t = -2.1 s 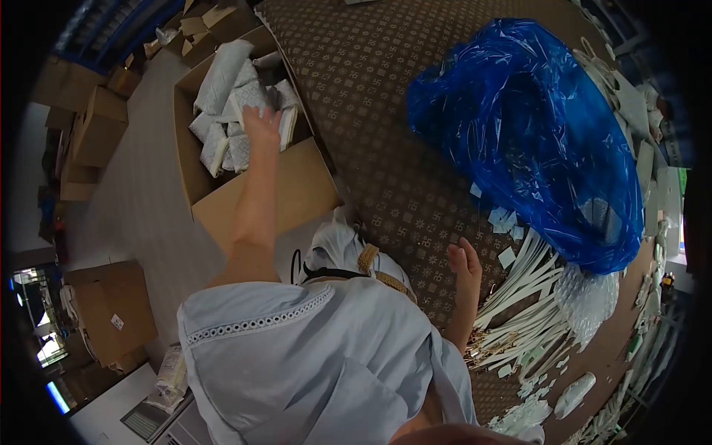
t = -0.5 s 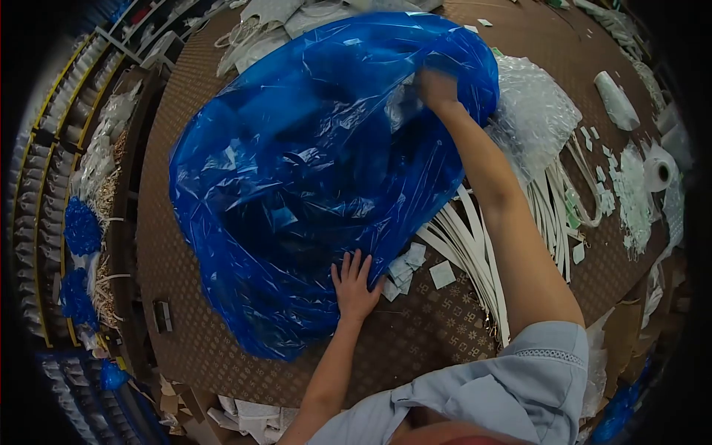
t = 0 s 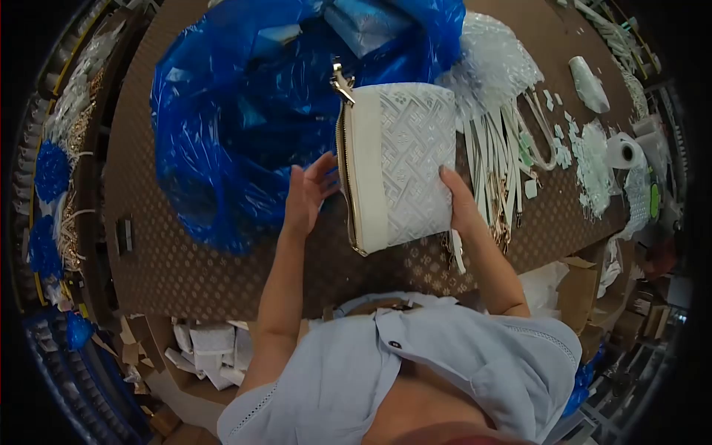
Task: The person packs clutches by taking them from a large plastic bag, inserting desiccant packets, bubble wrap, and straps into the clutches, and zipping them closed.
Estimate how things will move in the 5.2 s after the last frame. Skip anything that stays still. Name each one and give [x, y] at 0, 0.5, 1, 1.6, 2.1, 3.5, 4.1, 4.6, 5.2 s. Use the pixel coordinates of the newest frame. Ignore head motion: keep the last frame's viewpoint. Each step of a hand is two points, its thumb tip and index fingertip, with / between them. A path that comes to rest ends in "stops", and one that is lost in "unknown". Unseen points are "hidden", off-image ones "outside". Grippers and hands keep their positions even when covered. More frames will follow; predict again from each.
white patterned zip clutch: [398, 165] [376, 272] [394, 236] [379, 249] [378, 246] [400, 268] [383, 286] stops
clear bubble wrap sheet: [489, 65] [489, 65] [489, 65] [489, 65] [489, 65] [489, 65] [472, 140] [414, 201] [409, 191]
left hand: [309, 168]/[330, 157] [375, 248]/[371, 232] [372, 241]/[367, 220] [356, 236]/[356, 226] [356, 236]/[358, 225] [389, 256]/[395, 243] [331, 191]/[359, 202] [380, 206]/[388, 184] [401, 207]/[378, 134]
right hand: [437, 168]/[416, 163] [394, 260]/[380, 236] [391, 280]/[388, 272] [403, 182]/[402, 164] [387, 170]/[385, 153] [491, 160]/[498, 141] [435, 175]/[422, 178] [450, 188]/[443, 183] [453, 170]/[467, 152]

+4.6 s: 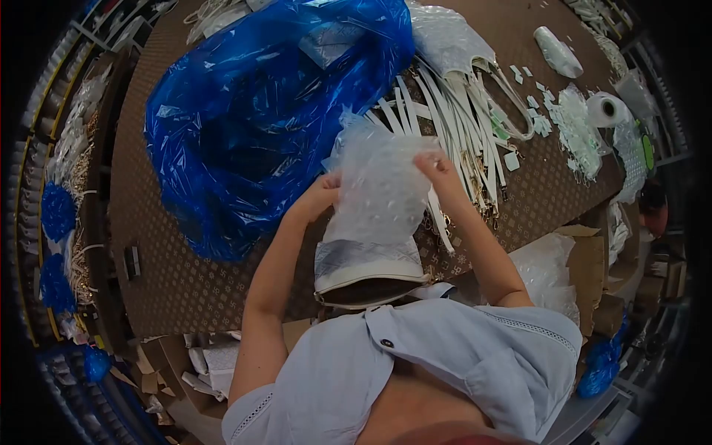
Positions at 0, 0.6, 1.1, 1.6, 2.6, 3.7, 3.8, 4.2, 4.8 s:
white patterned zip clutch: [368, 270] [368, 270] [368, 270] [368, 270] hidden [383, 248] [389, 248] [375, 246] [362, 245]
clear bubble wrap sheet: [380, 184] [360, 168] [340, 193] [391, 142] [362, 241] [365, 260] [366, 258] [370, 250] [381, 242]
left hand: [352, 196]/[359, 176] [344, 176]/[328, 125] [300, 148]/[306, 134] [342, 257]/[344, 226] [341, 238]/[333, 233] [350, 239]/[353, 233] [347, 237]/[350, 229] [355, 240]/[353, 230] [368, 255]/[373, 249]
right hand: [411, 165]/[405, 163] [402, 142]/[414, 124] [421, 139]/[447, 97] [437, 142]/[432, 136] [397, 270]/[373, 239] [393, 265]/[381, 258] [379, 264]/[373, 260] [388, 226]/[383, 211] [388, 220]/[382, 210]

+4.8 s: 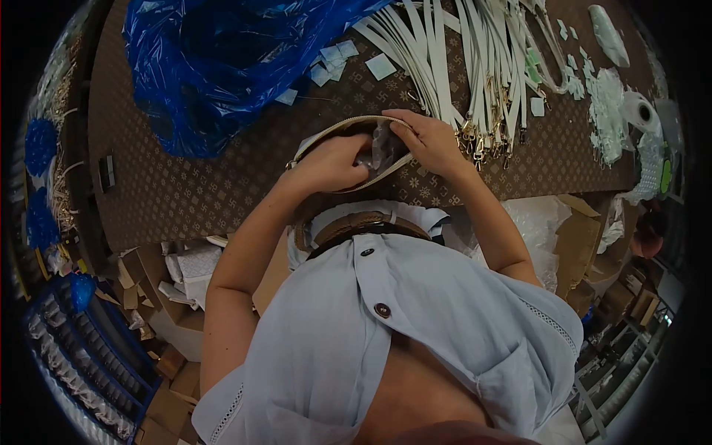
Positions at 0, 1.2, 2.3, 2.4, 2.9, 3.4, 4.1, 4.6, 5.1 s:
white patterned zip clutch: [356, 150] [346, 158] [355, 148] [369, 145] [361, 137] [363, 150] [351, 178] stops
clear bubble wrap sheet: [379, 150] [330, 167] [356, 155] hidden hidden hidden hidden hidden hidden
white strap with gold clasps: hidden hidden hidden hidden hidden [447, 96] [343, 104] [317, 125] [376, 133]
left hand: [362, 163]/[369, 156] [298, 132]/[311, 127] [321, 138]/[316, 126] [356, 165]/[352, 149] [393, 198]/[359, 177] [364, 190]/[379, 173] [304, 59]/[325, 58] [219, 78]/[247, 65] [342, 127]/[356, 125]
right hand: [393, 125]/[388, 112] [358, 162]/[347, 140] [380, 149]/[373, 140] [390, 149]/[384, 142] [387, 139]/[387, 137] [439, 66]/[439, 59] [403, 142]/[397, 157] [392, 169]/[392, 181] [398, 157]/[385, 127]

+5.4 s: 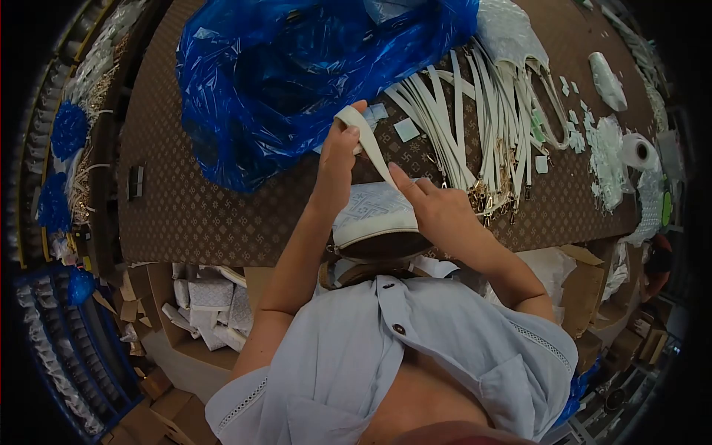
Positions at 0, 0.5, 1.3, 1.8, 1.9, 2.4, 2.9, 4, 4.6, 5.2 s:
white patterned zip clutch: [379, 220] [379, 220] [379, 220] [379, 220] [379, 220] [383, 219] [377, 204] [380, 209] [380, 197] [386, 206]
white strap with gold clasps: [367, 139] [358, 152] [359, 139] [361, 147] [363, 150] [409, 182] [415, 186] hidden hidden hidden
left hand: [354, 126]/[371, 108] [292, 107]/[314, 88] [331, 107]/[353, 97] [329, 117]/[358, 108] [334, 118]/[363, 109] [355, 218]/[361, 196] [395, 254]/[374, 224] [357, 237]/[361, 237] [360, 234]/[369, 224] [336, 194]/[345, 181]
right hand: [411, 208]/[393, 172] [434, 187]/[422, 169] [383, 178]/[378, 154] [376, 165]/[378, 131] [376, 166]/[378, 133] [424, 199]/[420, 162] [428, 192]/[425, 166] [372, 217]/[372, 214] [366, 201]/[367, 195] [362, 215]/[354, 197]

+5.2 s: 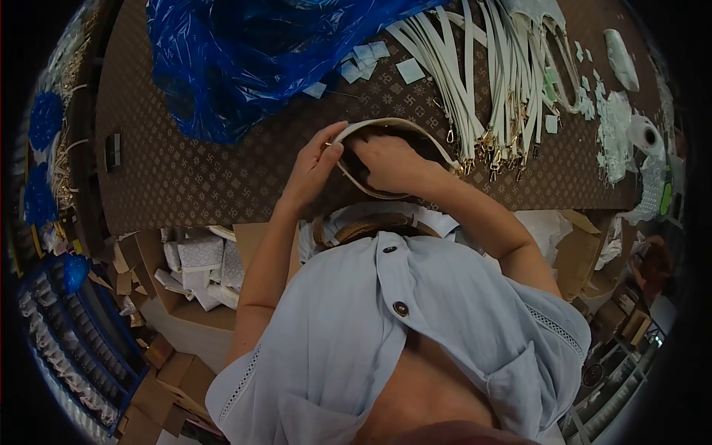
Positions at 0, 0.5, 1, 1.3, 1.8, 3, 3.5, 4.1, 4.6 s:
white patterned zip clutch: [392, 156] [391, 158] [401, 166] [402, 128] [407, 124] [411, 135] [409, 129] [379, 109] [342, 106]
left hand: [333, 142]/[342, 126] [333, 132]/[343, 127] [376, 132]/[379, 113] [370, 145]/[366, 118] [382, 159]/[365, 115] [396, 40]/[404, 39] [408, 53]/[416, 52] [328, 24]/[347, 29] [327, 101]/[356, 85]
right hand: [362, 165]/[353, 144] [361, 150]/[357, 143] [472, 146]/[470, 142] [440, 171]/[439, 165] [401, 120]/[396, 104] [406, 56]/[409, 35] [411, 54]/[407, 47] [385, 207]/[390, 200] [367, 125]/[370, 89]

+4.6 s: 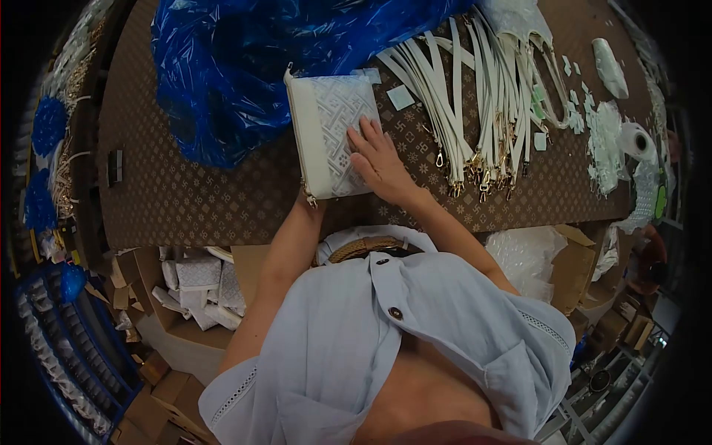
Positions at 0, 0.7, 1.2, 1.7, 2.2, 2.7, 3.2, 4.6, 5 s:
white patterned zip clutch: [334, 135] [347, 108] [374, 148] [357, 157] [334, 169] [275, 225] [148, 320] hidden hidden
white patterned zip clutch: hidden outside outside outside outside outside outside outside [341, 51]
large blue plastic bag: [278, 60] [278, 60] [278, 60] [278, 60] [278, 60] [278, 60] [278, 60] [310, 16] [289, 39]
left hand: [320, 129]/[348, 114] [322, 100]/[345, 80] [329, 122]/[337, 119] unknown
right hand: [358, 152]/[360, 117] [351, 127]/[368, 79] [394, 132]/[406, 108] [401, 115]/[443, 49] [361, 151]/[374, 101] [342, 190]/[337, 172] [341, 202]/[335, 183] [387, 165]/[383, 155] [407, 120]/[393, 119]

